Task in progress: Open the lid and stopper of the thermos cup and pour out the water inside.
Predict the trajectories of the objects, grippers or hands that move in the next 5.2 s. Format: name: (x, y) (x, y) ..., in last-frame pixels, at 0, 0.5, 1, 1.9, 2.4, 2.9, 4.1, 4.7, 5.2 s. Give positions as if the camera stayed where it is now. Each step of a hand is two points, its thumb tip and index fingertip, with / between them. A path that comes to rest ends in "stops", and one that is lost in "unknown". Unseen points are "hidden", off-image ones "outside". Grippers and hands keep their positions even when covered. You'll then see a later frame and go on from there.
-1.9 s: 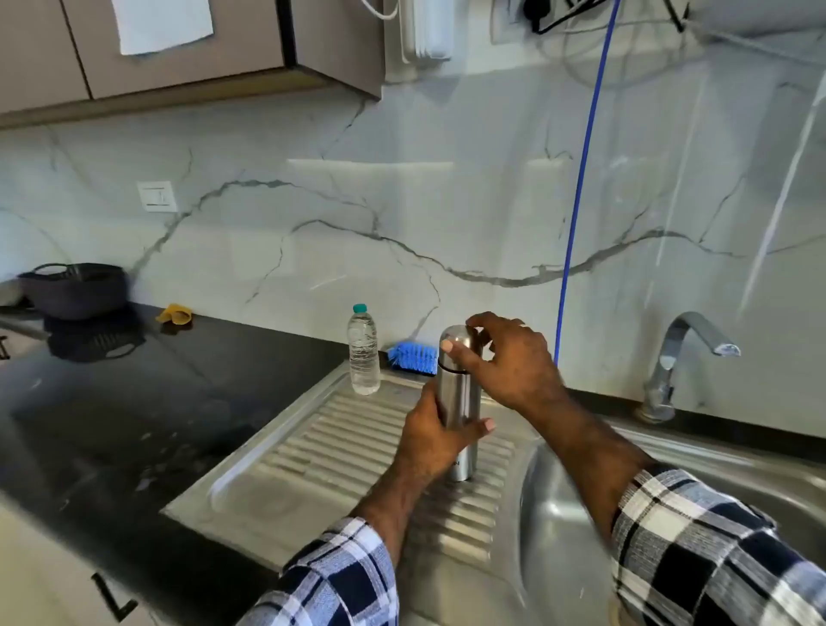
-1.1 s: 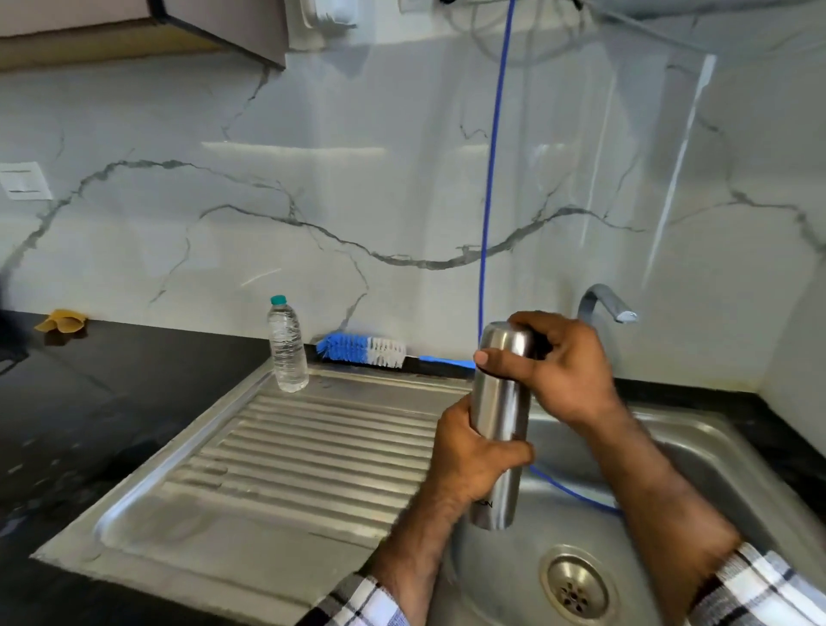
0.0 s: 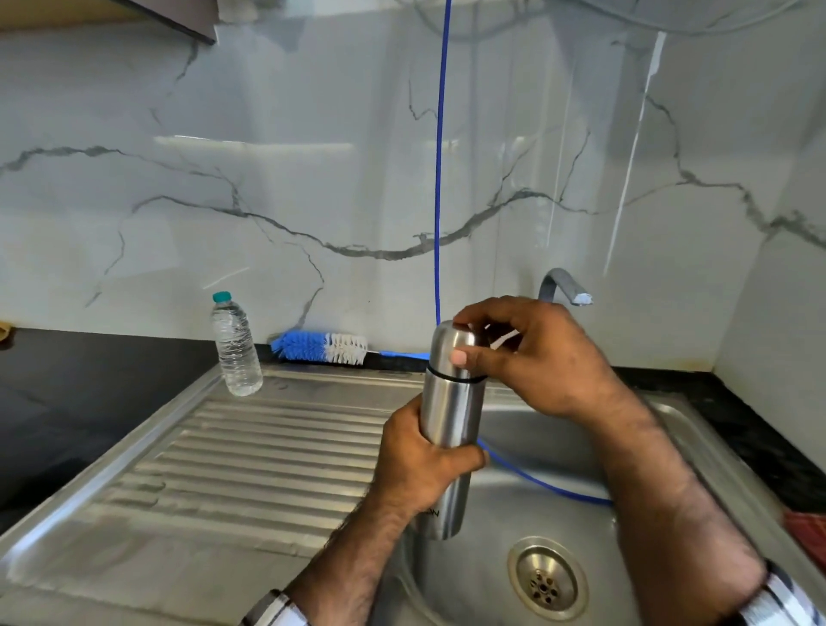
steel thermos body: (448, 452) (451, 457) (449, 454) (445, 449) (444, 444) (342, 396) (271, 383) (424, 429) (459, 450)
steel thermos lid: (458, 350) (463, 355) (462, 358) (453, 354) (456, 348) (434, 329) (326, 414) stops
black thermos stopper: hidden hidden hidden hidden hidden (340, 303) (256, 291) (429, 325) (483, 338)
left hand: (487, 455)/(457, 425) (491, 459)/(458, 429) (490, 454)/(454, 424) (484, 446)/(448, 418) (485, 446)/(450, 420) (379, 399)/(347, 373) (306, 375)/(267, 353) (463, 432)/(430, 404) (497, 463)/(464, 434)
right hand: (454, 352)/(459, 322) (453, 348)/(453, 328) (463, 340)/(458, 327) (452, 352)/(447, 328) (448, 351)/(455, 321) (434, 327)/(446, 308) (319, 437)/(342, 384) (456, 312)/(458, 316) (443, 331)/(478, 347)

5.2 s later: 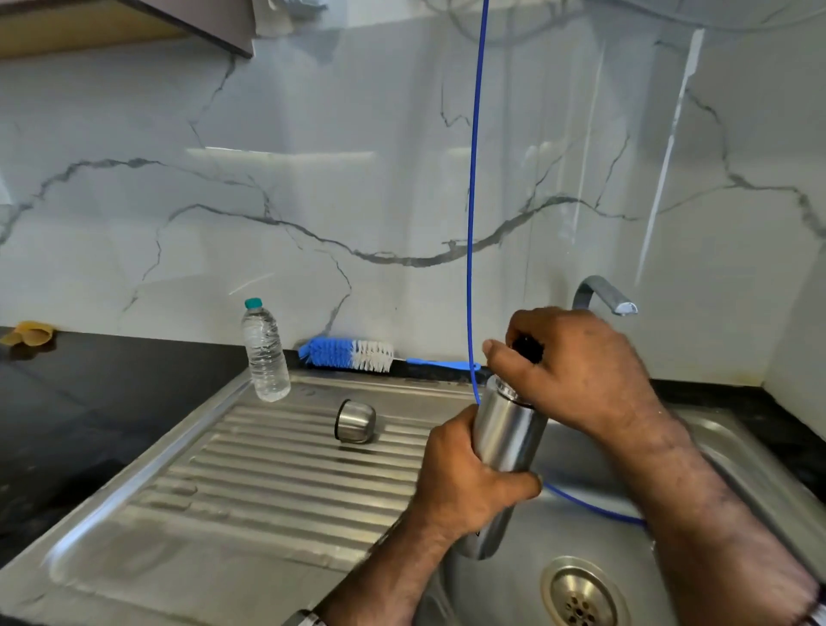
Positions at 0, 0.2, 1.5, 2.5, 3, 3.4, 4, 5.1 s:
steel thermos body: (497, 465) (499, 471) (500, 470) (496, 469) (492, 465) (486, 462) (468, 439) (212, 380)
black thermos stopper: (525, 348) (519, 352) (517, 355) (510, 355) (497, 355) (499, 358) (509, 309) (299, 447)
left hand: (538, 480)/(501, 448) (540, 479)/(504, 446) (546, 480)/(510, 441) (542, 477)/(505, 446) (540, 473)/(499, 441) (533, 473)/(494, 441) (511, 459)/(473, 428) (257, 385)/(215, 368)
right hand: (484, 341)/(518, 358) (476, 339)/(537, 365) (498, 366)/(492, 327) (492, 353)/(482, 331) (524, 340)/(495, 333) (509, 354)/(499, 340) (524, 309)/(526, 271) (290, 459)/(306, 438)

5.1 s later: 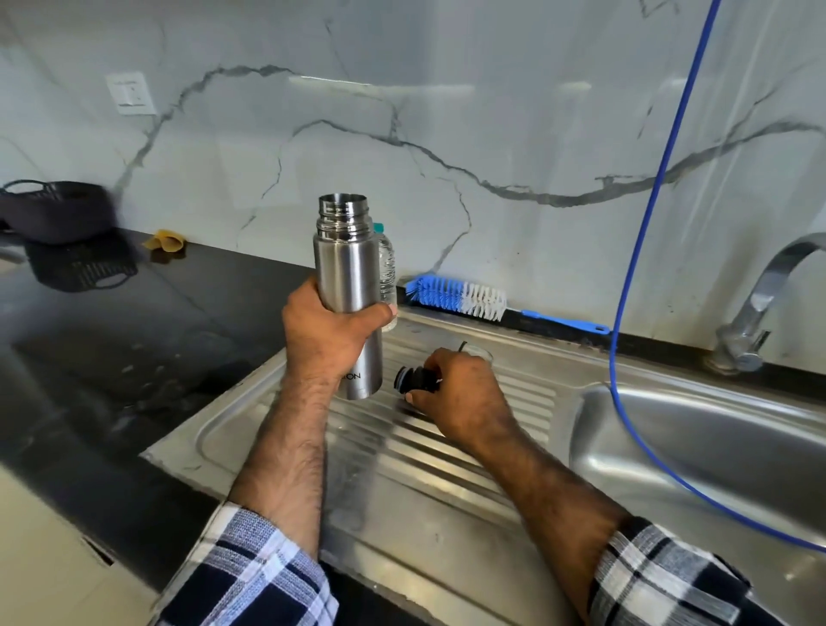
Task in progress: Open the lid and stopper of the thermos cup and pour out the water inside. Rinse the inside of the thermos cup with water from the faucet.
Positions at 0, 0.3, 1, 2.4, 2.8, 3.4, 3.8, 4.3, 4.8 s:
steel thermos body: (350, 297) (344, 297) (718, 422) (823, 576) outside outside outside outside (810, 485)
left hand: (392, 309)/(352, 285) (387, 306)/(346, 283) (762, 451)/(719, 387) (715, 447)/(680, 405) (712, 442)/(680, 403) (717, 448)/(682, 405) (718, 451)/(686, 409) (717, 454)/(687, 412) (711, 377)/(694, 364)
right hand: (411, 390)/(426, 373) (411, 387)/(432, 344) (740, 382)/(727, 332) (727, 555)/(748, 512) (741, 567)/(754, 525) (745, 567)/(747, 523) (746, 554)/(745, 516) (731, 522)/(738, 496) (780, 438)/(817, 427)

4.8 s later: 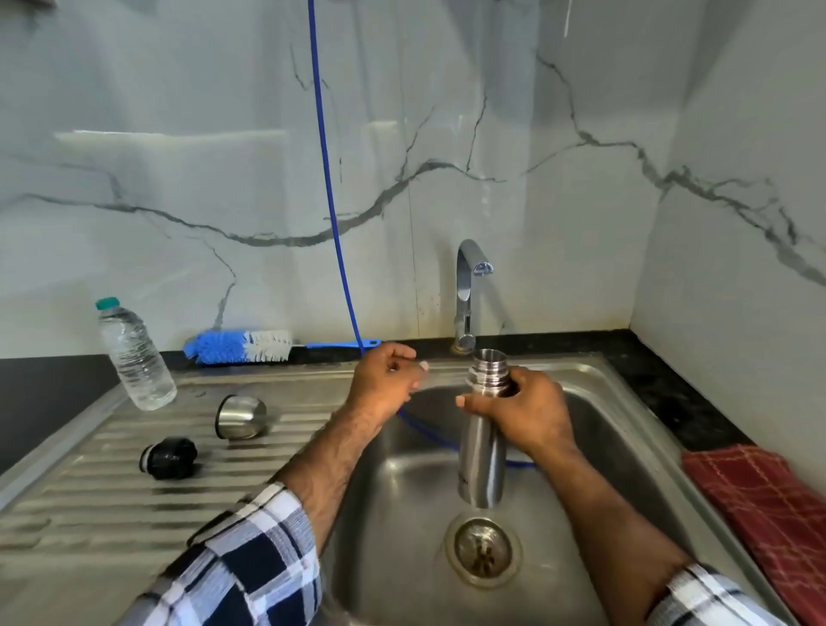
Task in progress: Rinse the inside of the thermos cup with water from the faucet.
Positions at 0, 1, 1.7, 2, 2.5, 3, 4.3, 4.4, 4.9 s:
chrome faucet lever: (466, 329) (449, 340) (446, 342) (446, 342) (446, 342) (446, 342) (446, 342) (446, 342) (451, 336)
left hand: (426, 366)/(416, 358) (441, 343)/(440, 343) (414, 371)/(414, 382) (425, 375)/(425, 384) (425, 374)/(424, 384) (423, 374)/(423, 383) (420, 378)/(422, 381) (418, 374)/(421, 369) (427, 330)/(439, 330)
right hand: (460, 401)/(483, 384) (447, 399)/(468, 377) stops

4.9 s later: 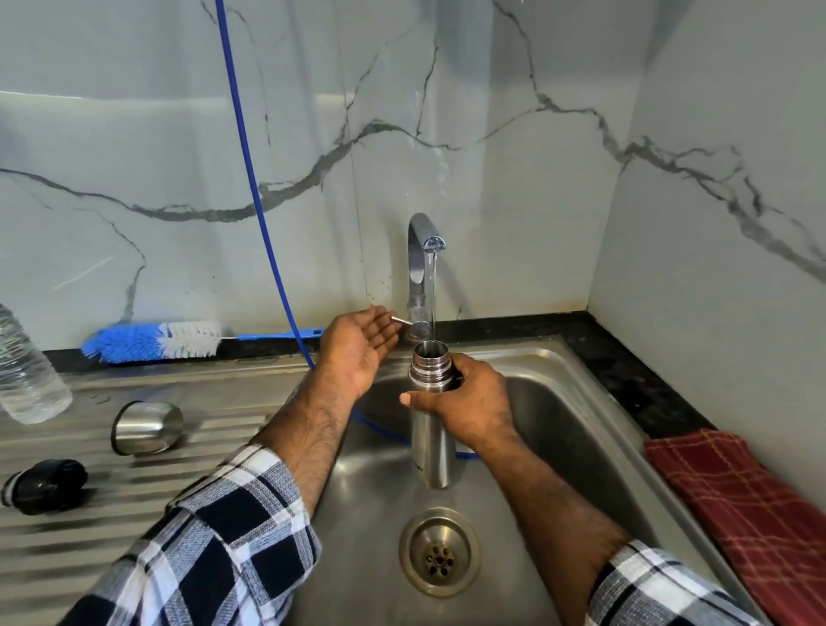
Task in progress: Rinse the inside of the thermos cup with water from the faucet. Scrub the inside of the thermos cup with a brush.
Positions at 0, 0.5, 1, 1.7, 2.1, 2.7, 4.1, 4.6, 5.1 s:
steel thermos body: (432, 416) (432, 412) (374, 408) (126, 373) (99, 366) (88, 374) (176, 452) (174, 459) (183, 452)
blue and white bottle brush: (209, 339) (209, 339) (209, 339) (209, 339) (195, 308) (171, 255) (382, 106) (368, 120) (349, 146)
chrome faucet lever: (403, 321) (417, 312) stops
left hand: (375, 315)/(389, 315) (390, 286)/(406, 286) (403, 464)/(364, 395) (174, 378)/(129, 345) (144, 369)/(102, 343) (137, 378)/(102, 344) (233, 471)/(168, 405) (231, 469)/(165, 402) (241, 473)/(185, 394)
right hand: (404, 400)/(427, 368) (403, 394)/(428, 366) (330, 375)/(364, 343) (237, 294)/(222, 335) unknown

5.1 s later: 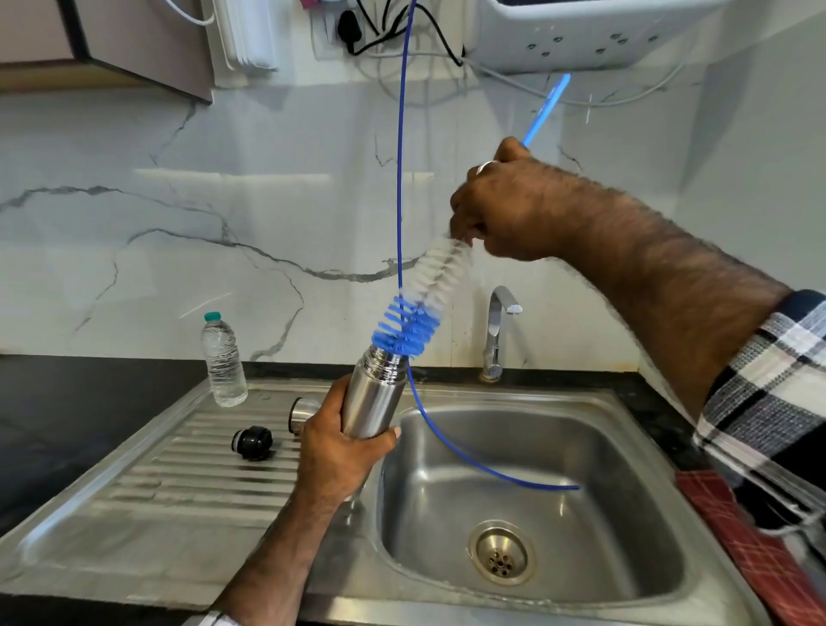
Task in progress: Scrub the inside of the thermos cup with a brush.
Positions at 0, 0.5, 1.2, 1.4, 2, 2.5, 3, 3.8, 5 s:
steel thermos body: (366, 418) (382, 396) (399, 403) (388, 414) (384, 417) (390, 430) stops
blue and white bottle brush: (460, 243) (431, 294) (447, 349) (453, 384) (458, 403) (471, 427) (473, 443) (469, 427) (471, 439)
left hand: (398, 435)/(367, 386) (414, 418)/(383, 368) (424, 426)/(400, 368) (404, 447)/(394, 377) (396, 454)/(397, 387) (400, 467)/(409, 400) (395, 474)/(408, 409) (395, 468)/(403, 404) (399, 469)/(405, 403)
right hand: (479, 229)/(459, 235) (463, 245)/(456, 244) (466, 306)/(480, 301) (486, 361)/(520, 374) (499, 405)/(507, 391) (501, 420)/(525, 439) (498, 429)/(531, 459) (499, 405)/(525, 434) (498, 423)/(516, 444)

